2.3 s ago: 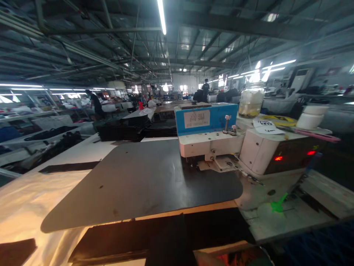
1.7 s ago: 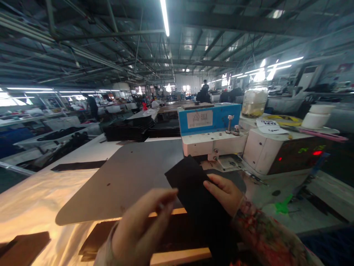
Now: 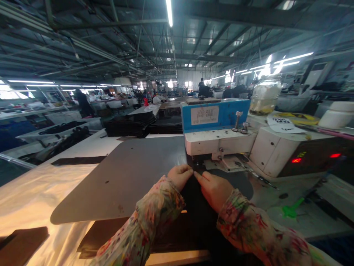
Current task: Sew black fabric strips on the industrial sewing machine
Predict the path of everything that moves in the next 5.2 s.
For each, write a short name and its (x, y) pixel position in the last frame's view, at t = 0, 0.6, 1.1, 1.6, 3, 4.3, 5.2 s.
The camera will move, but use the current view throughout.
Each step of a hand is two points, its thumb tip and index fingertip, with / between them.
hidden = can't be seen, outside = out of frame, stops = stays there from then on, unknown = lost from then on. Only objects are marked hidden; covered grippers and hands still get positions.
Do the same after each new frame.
black fabric strip: (201, 212) (209, 209) (208, 208) (207, 205) (204, 196) (203, 190) (199, 181)
left hand: (193, 171)/(193, 174) (197, 174)/(196, 171) (199, 175)/(195, 170) stops
right hand: (203, 183)/(194, 173) (201, 168)/(196, 164) (200, 167)/(196, 165) (199, 167)/(197, 166) stops

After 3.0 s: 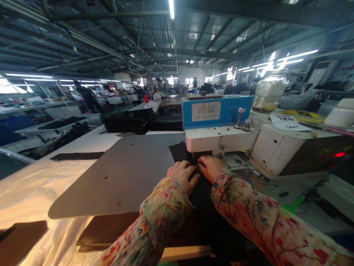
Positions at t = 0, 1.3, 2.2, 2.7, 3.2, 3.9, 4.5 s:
black fabric strip: (204, 194) (203, 187) (199, 178) (188, 160) (184, 155) (180, 150) (177, 147)

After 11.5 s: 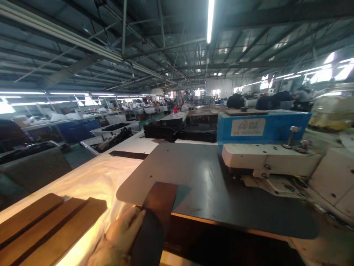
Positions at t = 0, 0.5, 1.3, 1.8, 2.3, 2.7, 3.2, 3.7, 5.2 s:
black fabric strip: hidden hidden (240, 214) (239, 215) (234, 215) (239, 221) (250, 223) (251, 223) (248, 217)

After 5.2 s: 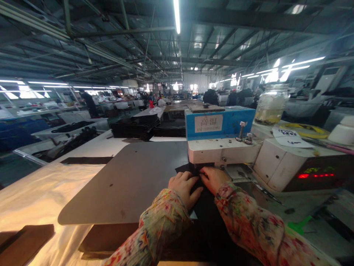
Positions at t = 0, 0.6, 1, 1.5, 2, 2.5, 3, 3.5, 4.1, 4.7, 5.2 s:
black fabric strip: (208, 209) (206, 207) (205, 203) (205, 201) (204, 198) (204, 197) (203, 194) (202, 194) (194, 175) (185, 164) (180, 157)
left hand: (203, 189)/(201, 179) (202, 189)/(201, 180) (202, 189)/(201, 180) (201, 189)/(200, 179) (202, 189)/(201, 180) (202, 188)/(201, 180) (201, 188)/(201, 180) (202, 188)/(200, 180) (202, 189)/(201, 181) (202, 188)/(201, 180) (191, 179)/(195, 174)

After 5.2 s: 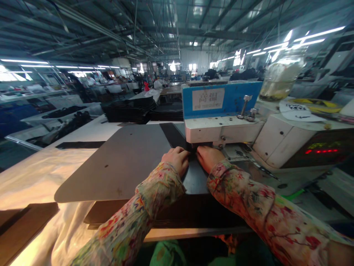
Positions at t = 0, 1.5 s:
black fabric strip: (176, 137) (175, 175)
left hand: (188, 159)/(191, 154) (167, 213)/(175, 202)
right hand: (198, 153)/(198, 155) (188, 231)/(180, 226)

